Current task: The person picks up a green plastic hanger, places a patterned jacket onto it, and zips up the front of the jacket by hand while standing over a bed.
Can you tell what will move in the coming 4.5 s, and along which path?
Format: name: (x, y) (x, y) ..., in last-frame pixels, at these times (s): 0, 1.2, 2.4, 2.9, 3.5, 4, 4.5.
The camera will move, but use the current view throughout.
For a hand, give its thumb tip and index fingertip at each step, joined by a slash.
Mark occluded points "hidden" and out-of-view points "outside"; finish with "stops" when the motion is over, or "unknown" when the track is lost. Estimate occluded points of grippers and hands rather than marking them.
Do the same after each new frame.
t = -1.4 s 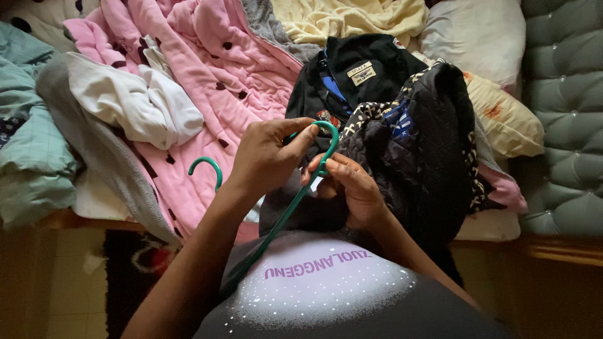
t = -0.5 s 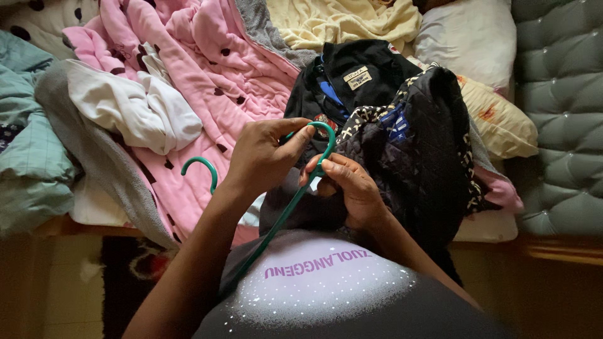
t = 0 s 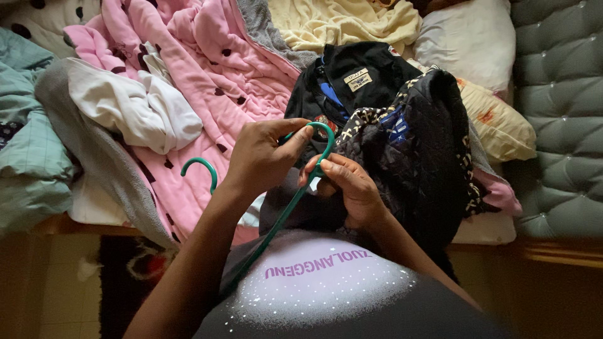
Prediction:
left hand: (310, 130)/(311, 124) (306, 124)/(305, 113) (298, 120)/(300, 109) (305, 120)/(304, 109) (324, 157)/(301, 116) stops
right hand: (328, 161)/(309, 169) (331, 162)/(318, 176) (335, 167)/(323, 176) (322, 173)/(315, 179) (328, 170)/(321, 187) (328, 167)/(322, 188) (329, 166)/(317, 185)

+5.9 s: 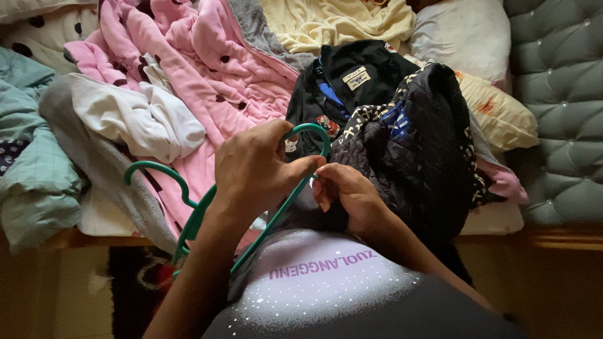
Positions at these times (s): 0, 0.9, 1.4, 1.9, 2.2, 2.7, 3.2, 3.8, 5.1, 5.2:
left hand: (318, 163)/(287, 148) (311, 153)/(289, 139) (309, 150)/(292, 153) (317, 152)/(289, 154) (310, 150)/(287, 152) (306, 145)/(295, 149) (310, 147)/(297, 153) (308, 148)/(297, 153) (300, 143)/(287, 146) (299, 141)/(285, 142)
right hand: (324, 165)/(316, 184) (331, 163)/(312, 178) (326, 170)/(313, 184) (321, 167)/(315, 188) (317, 166)/(309, 184) (321, 171)/(298, 165) (321, 164)/(299, 166) (315, 164)/(297, 168) (320, 158)/(303, 160) (323, 159)/(307, 161)

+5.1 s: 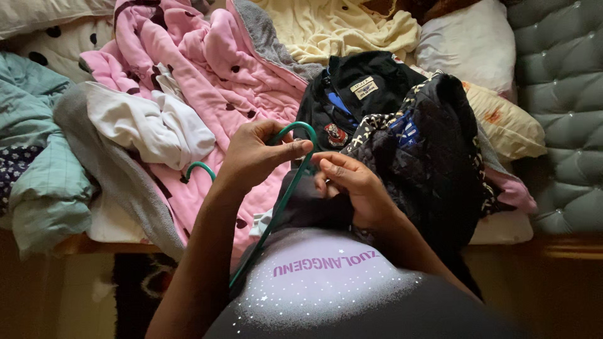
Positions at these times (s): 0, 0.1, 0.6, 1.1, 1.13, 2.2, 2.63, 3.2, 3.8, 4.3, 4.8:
left hand: (306, 145)/(293, 148) (305, 143)/(292, 144) (316, 142)/(285, 140) (325, 146)/(289, 143) (326, 146)/(290, 143) (324, 147)/(291, 141) (328, 152)/(296, 145) (333, 161)/(301, 151) (318, 147)/(289, 145) (318, 149)/(290, 153) (325, 158)/(290, 160)
right hand: (325, 160)/(308, 162) (329, 161)/(312, 163) (320, 169)/(311, 174) (320, 169)/(318, 186) (321, 169)/(318, 186) (328, 166)/(318, 182) (330, 164)/(322, 179) (330, 169)/(324, 181) (338, 161)/(323, 180) (331, 165)/(320, 181) (329, 170)/(322, 186)

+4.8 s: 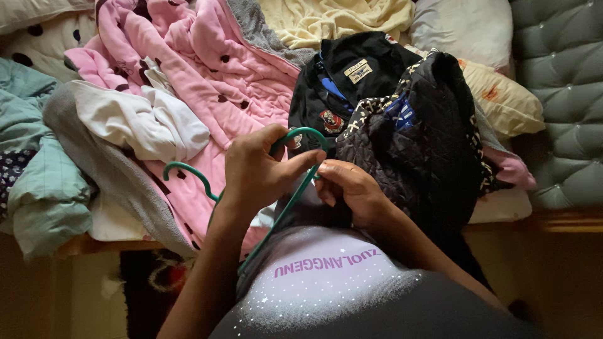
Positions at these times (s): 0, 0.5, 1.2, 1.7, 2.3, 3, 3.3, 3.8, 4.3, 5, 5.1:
green plastic hanger: (287, 207) (214, 191) (288, 202) (291, 206) (291, 206) (289, 205) (288, 205) (289, 207) (290, 206) (286, 207) (284, 208)
left hand: (319, 156)/(283, 159) (325, 163)/(293, 148) (308, 148)/(283, 149) (315, 153)/(289, 152) (314, 155)/(287, 154) (309, 150)/(290, 149) (308, 150)/(288, 150) (313, 151)/(287, 152) (317, 150)/(285, 151) stops
right hand: (325, 167)/(318, 184) (324, 170)/(316, 179) (324, 164)/(300, 165) (325, 167)/(301, 179) (322, 164)/(302, 180) (324, 172)/(309, 163) (312, 182)/(309, 184) (313, 177)/(314, 189) (317, 176)/(312, 179) (313, 173)/(314, 185) (314, 174)/(315, 186)

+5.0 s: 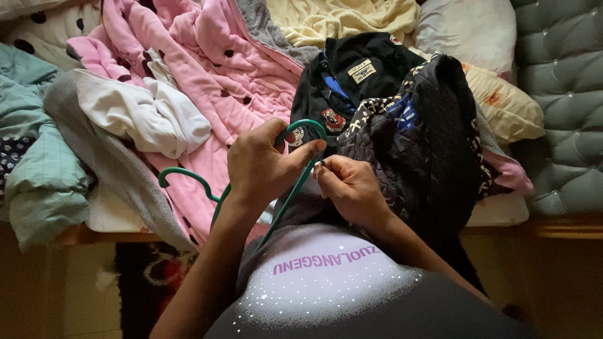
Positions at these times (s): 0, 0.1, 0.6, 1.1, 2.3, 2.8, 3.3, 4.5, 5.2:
green plastic hanger: (287, 202) (285, 203) (283, 200) (283, 205) (281, 195) (280, 183) (258, 159) (238, 151) (231, 166)
black and pale blue garment: (311, 205) (310, 205) (309, 205) (308, 205) (308, 199) (312, 197) (319, 195) (317, 188) (306, 192)
left hand: (322, 145)/(286, 149) (322, 146)/(288, 148) (309, 144)/(277, 143) (315, 149)/(283, 150) (302, 145)/(272, 146) (280, 135)/(254, 140) (236, 111)/(211, 133) (109, 95)/(141, 131) (114, 108)/(138, 121)
right hand: (316, 169)/(316, 181) (316, 170)/(317, 182) (319, 167)/(309, 172) (320, 161)/(317, 178) (328, 154)/(312, 172) (333, 155)/(321, 162) (352, 198)/(348, 192) (344, 146)/(333, 156) (331, 163)/(329, 182)

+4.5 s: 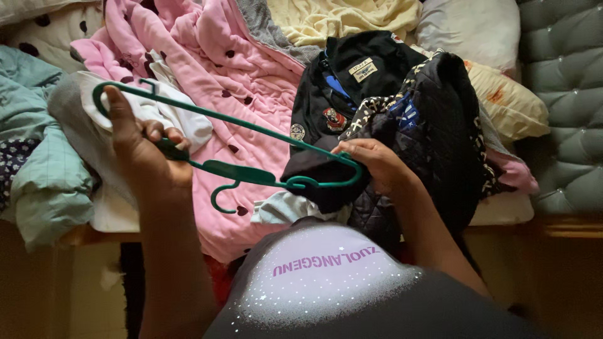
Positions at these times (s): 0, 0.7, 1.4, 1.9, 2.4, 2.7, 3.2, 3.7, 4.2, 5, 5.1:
green plastic hanger: (236, 151) (229, 165) (223, 163) (220, 153) (301, 134) (311, 125) (229, 213) (327, 162) hidden hidden hidden
black and pale blue garment: (316, 186) (304, 191) (304, 188) (324, 176) (326, 155) (323, 176) (318, 188) (332, 168) (277, 178) (275, 189) (276, 190)
left hand: (104, 97)/(137, 132) (110, 109)/(136, 121) (102, 108)/(128, 125) (99, 101)/(129, 137) (284, 124)/(265, 142) (333, 136)/(300, 143) (323, 161)/(307, 163) (328, 170)/(325, 173) (329, 181)/(328, 184) (291, 177)/(290, 176) (295, 174)/(293, 172)
right hand: (342, 144)/(332, 154) (329, 161)/(328, 181) (328, 157)/(320, 176) (344, 123)/(348, 111) (347, 93)/(342, 91) (334, 99)/(330, 98) (318, 132)/(313, 123) (353, 115)/(351, 104) (295, 180)/(281, 167) (322, 162)/(306, 141) (318, 157)/(312, 149)

